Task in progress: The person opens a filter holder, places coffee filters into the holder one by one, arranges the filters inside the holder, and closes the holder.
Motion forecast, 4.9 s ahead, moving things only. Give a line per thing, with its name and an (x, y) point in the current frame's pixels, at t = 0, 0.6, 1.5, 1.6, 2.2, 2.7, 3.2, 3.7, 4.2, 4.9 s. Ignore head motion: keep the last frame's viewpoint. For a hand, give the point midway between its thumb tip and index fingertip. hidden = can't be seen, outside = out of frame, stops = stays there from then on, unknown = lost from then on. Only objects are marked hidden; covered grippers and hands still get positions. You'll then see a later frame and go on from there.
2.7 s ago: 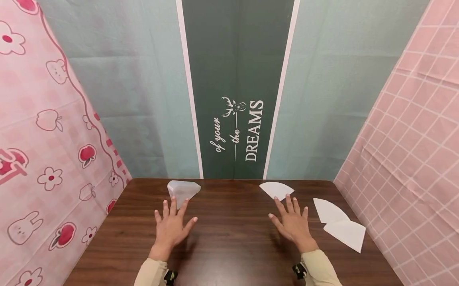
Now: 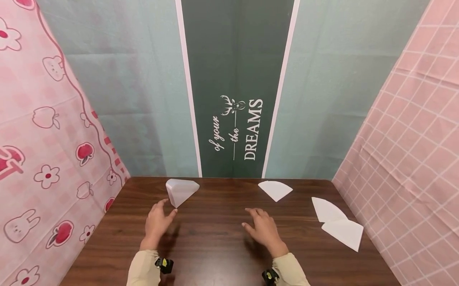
translucent plastic filter holder: (181, 191) (181, 191) (181, 191) (181, 191) (181, 191) (181, 190) (181, 191) (182, 190) (181, 184) (189, 196)
left hand: (174, 206) (172, 202) (171, 197) (171, 196) (171, 195) (174, 196) (175, 198) (177, 196) (176, 190) (184, 203)
right hand: (249, 219) (243, 220) (231, 220) (229, 220) (225, 218) (224, 220) (223, 221) (222, 219) (221, 213) (230, 219)

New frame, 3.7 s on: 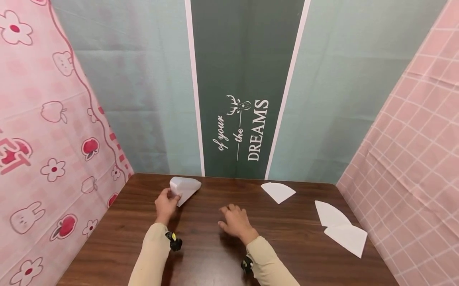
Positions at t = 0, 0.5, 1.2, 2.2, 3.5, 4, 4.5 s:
translucent plastic filter holder: (184, 188) (183, 183) (192, 194) (207, 205) (223, 219) (227, 223) (229, 221)
left hand: (179, 194) (178, 188) (186, 201) (200, 212) (215, 222) (219, 224) (222, 222)
right hand: (224, 219) (223, 213) (232, 219) (244, 222) (253, 228) (258, 231) (261, 232)

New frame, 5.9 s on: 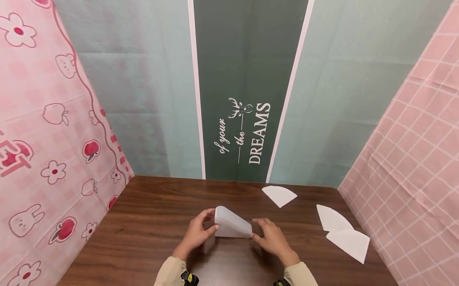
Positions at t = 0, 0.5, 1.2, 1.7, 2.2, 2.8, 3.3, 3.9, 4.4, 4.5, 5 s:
right hand: (257, 230) (249, 224) (241, 219) (234, 216) (228, 215) (227, 218) (227, 218) (232, 217) (239, 215) (241, 215) (250, 215)

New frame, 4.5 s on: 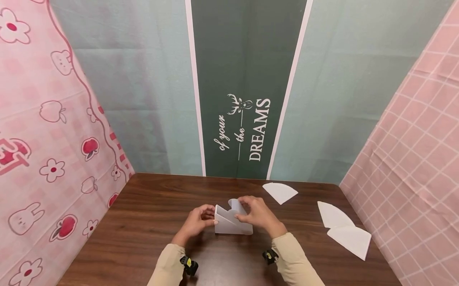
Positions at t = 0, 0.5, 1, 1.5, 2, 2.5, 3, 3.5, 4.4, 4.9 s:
translucent plastic filter holder: (232, 221) (234, 221) (236, 222) (239, 224) (241, 225) (243, 226) stops
right hand: (240, 213) (250, 212) (257, 212) (265, 213) (272, 214) (279, 216) (283, 219) (284, 219) (293, 219) (303, 212)

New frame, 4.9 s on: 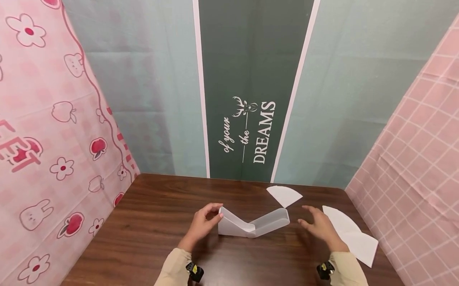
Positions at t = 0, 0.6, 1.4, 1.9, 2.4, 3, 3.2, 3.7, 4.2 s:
right hand: (308, 216) (304, 208) (299, 205) (298, 207) (297, 211) (303, 207) (304, 207) (300, 208) (306, 214)

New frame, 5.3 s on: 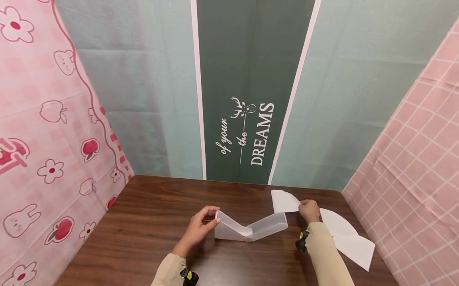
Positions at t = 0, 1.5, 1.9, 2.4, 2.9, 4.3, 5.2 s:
white paper coffee filter: (284, 202) (284, 195) (284, 193) (281, 191) (280, 192) (269, 188) (262, 192)
right hand: (309, 208) (306, 202) (306, 202) (303, 201) (303, 201) (292, 201) (285, 205)

